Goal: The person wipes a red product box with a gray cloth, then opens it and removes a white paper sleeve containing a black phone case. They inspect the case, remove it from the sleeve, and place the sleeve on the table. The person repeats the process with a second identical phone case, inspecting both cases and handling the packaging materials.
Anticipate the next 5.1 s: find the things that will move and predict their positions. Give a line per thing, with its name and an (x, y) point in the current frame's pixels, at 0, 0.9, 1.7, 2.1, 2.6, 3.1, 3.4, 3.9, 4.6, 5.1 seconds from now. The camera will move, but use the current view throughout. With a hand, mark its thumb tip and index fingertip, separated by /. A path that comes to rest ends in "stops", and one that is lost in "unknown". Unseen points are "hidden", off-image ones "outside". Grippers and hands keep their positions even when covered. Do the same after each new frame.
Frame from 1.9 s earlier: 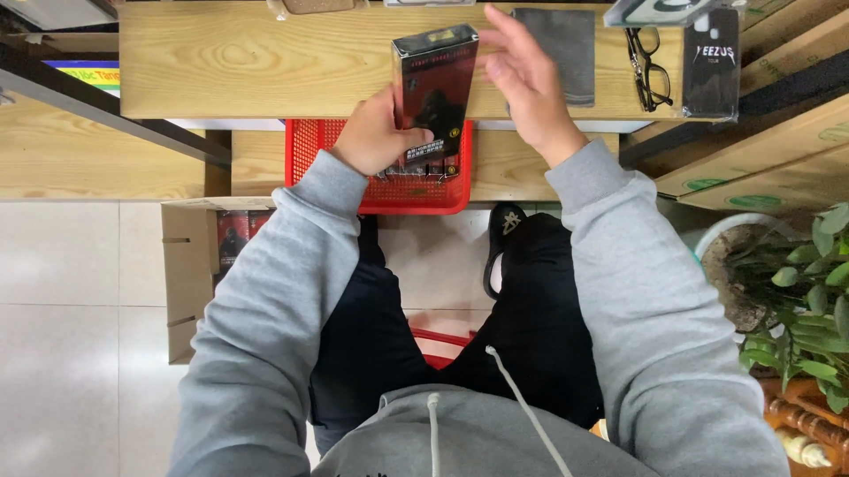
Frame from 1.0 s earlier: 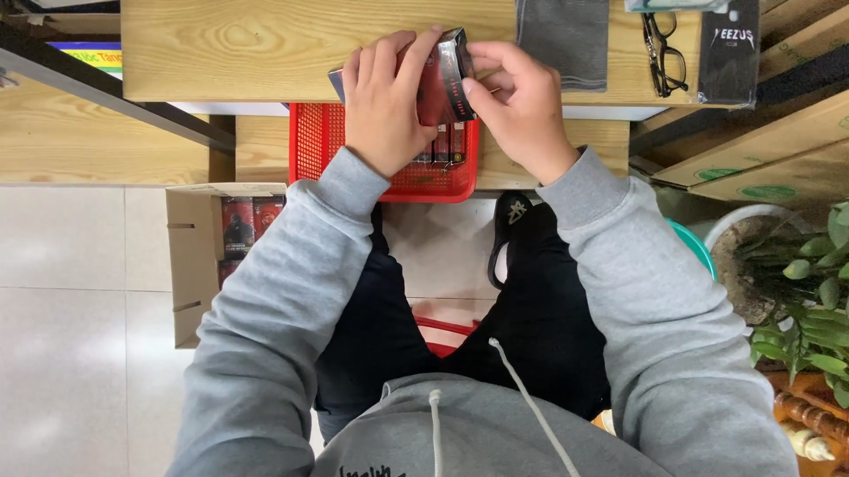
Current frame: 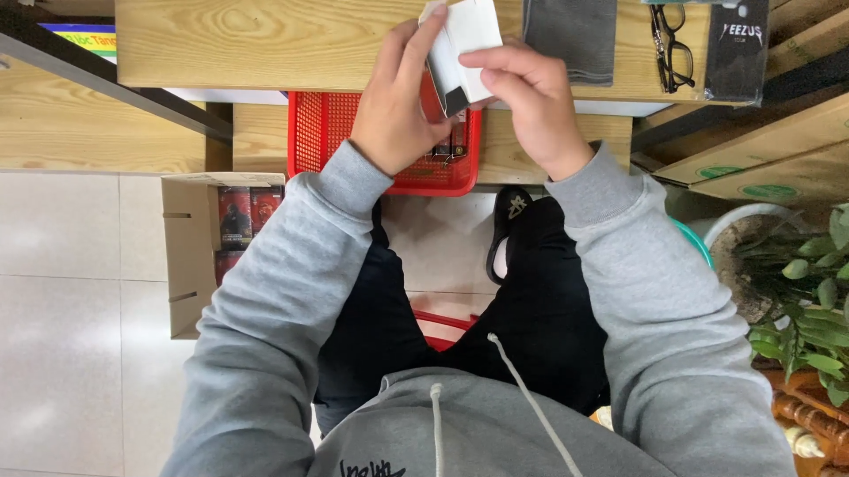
red and black gorilla product box: (448, 64) (428, 59) (456, 28) (498, 27) outside (413, 31) (351, 58) (305, 51) (324, 58) (317, 52)
white paper sleeve: hidden (425, 59) hidden hidden (520, 56) (499, 36) (531, 36) (510, 49) (481, 73) (477, 34)
left hand: (447, 117)/(437, 17) (416, 71)/(382, 22) (421, 59)/(405, 26) (455, 73)/(426, 42) (488, 22)/outside (327, 21)/(318, 22) (311, 49)/(286, 38) (278, 79)/(237, 72) (326, 64)/(293, 76) (408, 67)/(385, 24)
right hand: (484, 72)/(464, 56) (452, 118)/(462, 85) (559, 20)/outside outside (577, 14)/(516, 15) (523, 4)/outside (580, 8)/(576, 2) (546, 27)/(545, 20) (504, 51)/(504, 46) (479, 30)/(489, 3)

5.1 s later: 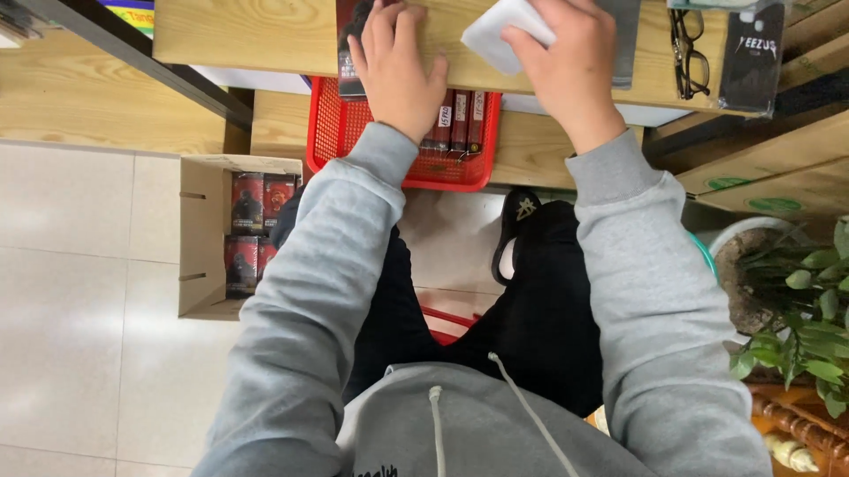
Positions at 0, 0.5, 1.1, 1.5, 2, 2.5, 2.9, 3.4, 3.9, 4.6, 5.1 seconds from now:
red and black gorilla product box: (353, 40) (343, 21) (354, 31) stops
white paper sleeve: (507, 32) (500, 17) (500, 9) (503, 19) (503, 17) (470, 36) (469, 29) (471, 29) (462, 55) (466, 87) (458, 80)
black glass screen protector with wing logo: hidden hidden hidden hidden hidden hidden hidden hidden hidden (466, 1) outside
left hand: (435, 62)/(417, 19) (376, 53)/(379, 7) (479, 15)/outside (477, 31)/(479, 20) (478, 37)/(479, 27) (455, 43)/(444, 18) (450, 54)/(443, 24) (456, 50)/(456, 32) (443, 28)/(448, 20) (471, 59)/(519, 72) (444, 66)/(512, 57)
right hand: (508, 29)/(521, 3) (487, 21)/outside (473, 47)/(489, 25) (484, 52)/(489, 40) (482, 65)/(488, 48) (484, 68)/(481, 62) (488, 49)/(496, 38) (490, 46)/(501, 32) (476, 64)/(479, 73) (450, 145)/(455, 146) (447, 162)/(453, 154)

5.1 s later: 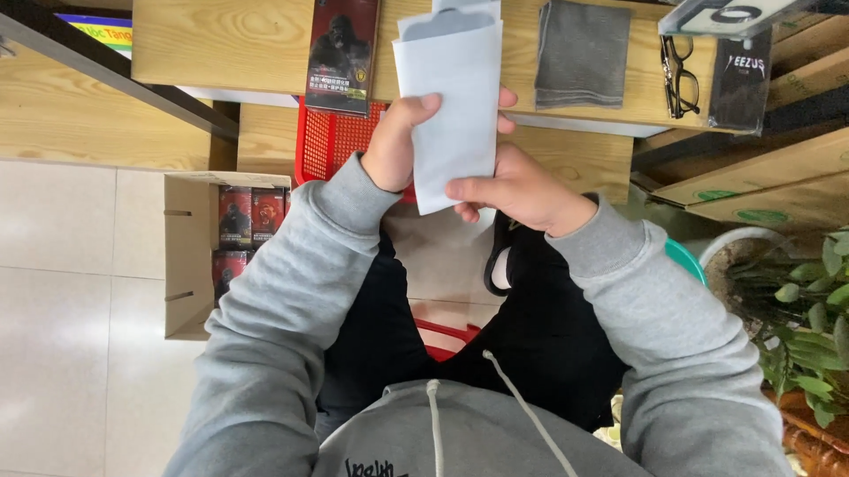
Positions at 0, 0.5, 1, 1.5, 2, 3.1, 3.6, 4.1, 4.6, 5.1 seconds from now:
white paper sleeve: (452, 113) (462, 148) (475, 140) (459, 171) (488, 216) (538, 168) (526, 194) (513, 201) (495, 242) (486, 233)
black glass screen protector with wing logo: (448, 23) (467, 83) (483, 50) (467, 79) (526, 125) (584, 91) (595, 104) (617, 118) (518, 168) (485, 201)
left hand: (438, 103)/(507, 90) (410, 85)/(497, 102) (442, 91)/(508, 109) (458, 139)/(498, 128) (497, 189)/(533, 190) (505, 229)/(522, 206) (500, 242)/(523, 218) (498, 246)/(525, 208) (477, 149)/(544, 171) (458, 130)/(534, 187)
right hand: (442, 193)/(448, 184) (436, 206)/(446, 205) (454, 193)/(453, 173) (536, 96)/(520, 107) (540, 100)/(544, 112) (624, 60)/(574, 69) (652, 53)/(588, 58) (707, 38)/(622, 52) (591, 79)/(522, 90) (531, 107)/(476, 130)

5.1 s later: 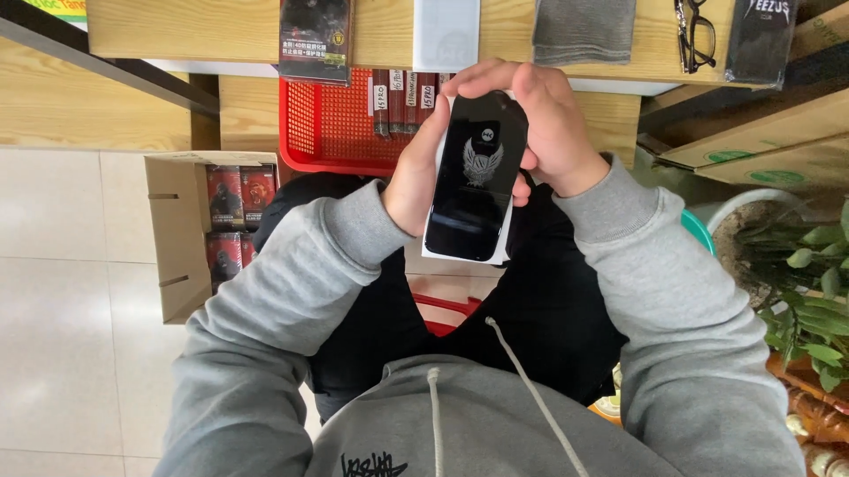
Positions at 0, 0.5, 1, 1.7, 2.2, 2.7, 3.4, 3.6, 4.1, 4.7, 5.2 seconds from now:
white paper sleeve: (478, 212) (442, 137) (422, 79) (456, 63) (415, 43) (472, 87) (435, 63) (456, 88) (474, 112) (421, 61) (473, 106)
black glass screen protector with wing logo: (475, 176) (445, 144) (397, 94) (465, 93) (423, 63) (466, 118) (434, 70) (450, 89) (468, 118) (419, 60) (469, 113)
left hand: (442, 96)/(529, 158) (396, 68)/(472, 78) (330, 20)/(426, 41) (434, 12)/(510, 55) outside (439, 35)/(511, 80) outside/(474, 19) (417, 14)/(486, 16) (455, 40)/(514, 90) outside/(453, 8) (449, 39)/(503, 72)
right hand: (523, 66)/(463, 95) (483, 131)/(453, 55) (426, 250)/(382, 190) (517, 91)/outside (424, 214)/(385, 162) (509, 124)/(471, 45) (431, 190)/(388, 138) (456, 168)/(415, 107) (518, 107)/(485, 24) (433, 195)/(389, 134) (505, 113)/(464, 38)

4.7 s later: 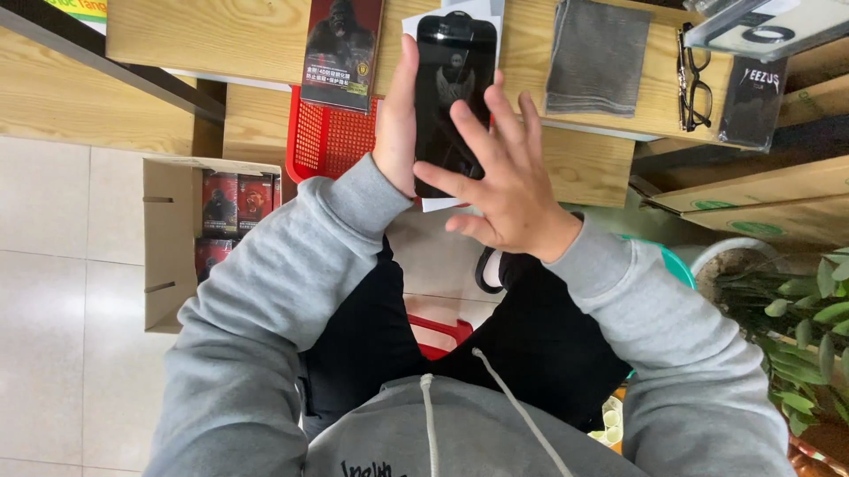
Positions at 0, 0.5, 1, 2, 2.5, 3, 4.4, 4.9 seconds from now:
white paper sleeve: (454, 106) (498, 151) (450, 95) (489, 144) (446, 98) (489, 140) (473, 111) (424, 107)
black glass screen protector with wing logo: (452, 105) (493, 158) (449, 95) (487, 153) (445, 95) (486, 144) (478, 118) (395, 70)
left hand: (401, 40)/(489, 61) (483, 89)/(527, 122) (394, 27)/(487, 56) (477, 85)/(538, 91) (386, 30)/(477, 52) (467, 85)/(508, 71) (432, 54)/(507, 74) (328, 11)/(413, 13)
right hand: (452, 232)/(413, 169) (530, 163)/(496, 88) (454, 248)/(416, 180) (533, 151)/(532, 57) (436, 243)/(399, 178) (498, 179)/(463, 97) (528, 158)/(531, 58) (491, 213)/(458, 142)

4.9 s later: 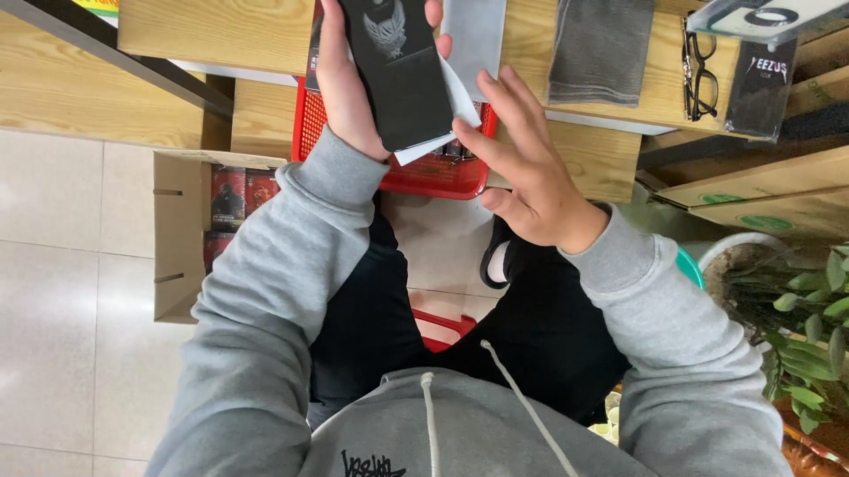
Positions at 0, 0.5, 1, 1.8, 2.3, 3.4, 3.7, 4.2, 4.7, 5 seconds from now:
white paper sleeve: (424, 93) (408, 92) (405, 88) (419, 96) (442, 105) (457, 86) (452, 85) (471, 109) (464, 112) (461, 120)
black glass screen protector with wing logo: (395, 56) (429, 69) (403, 45) (436, 73) (472, 112) (580, 112) (590, 124) (585, 124) (573, 122) (573, 126)
left hand: outside (360, 10)/outside outside (372, 11)/(435, 18) (469, 79)/(476, 28) (461, 63)/(489, 49) (457, 54)/(468, 69) (483, 83)/(483, 74) (474, 72)/(474, 68) (470, 75)/(475, 51)
right hand: (490, 195)/(457, 126) (462, 228)/(432, 157) (486, 202)/(466, 119) (478, 233)/(446, 156) (497, 211)/(451, 145) (654, 73)/(546, 75) (682, 87)/(556, 61) (661, 86)/(561, 32) (657, 65)/(553, 37) (646, 84)/(555, 38)

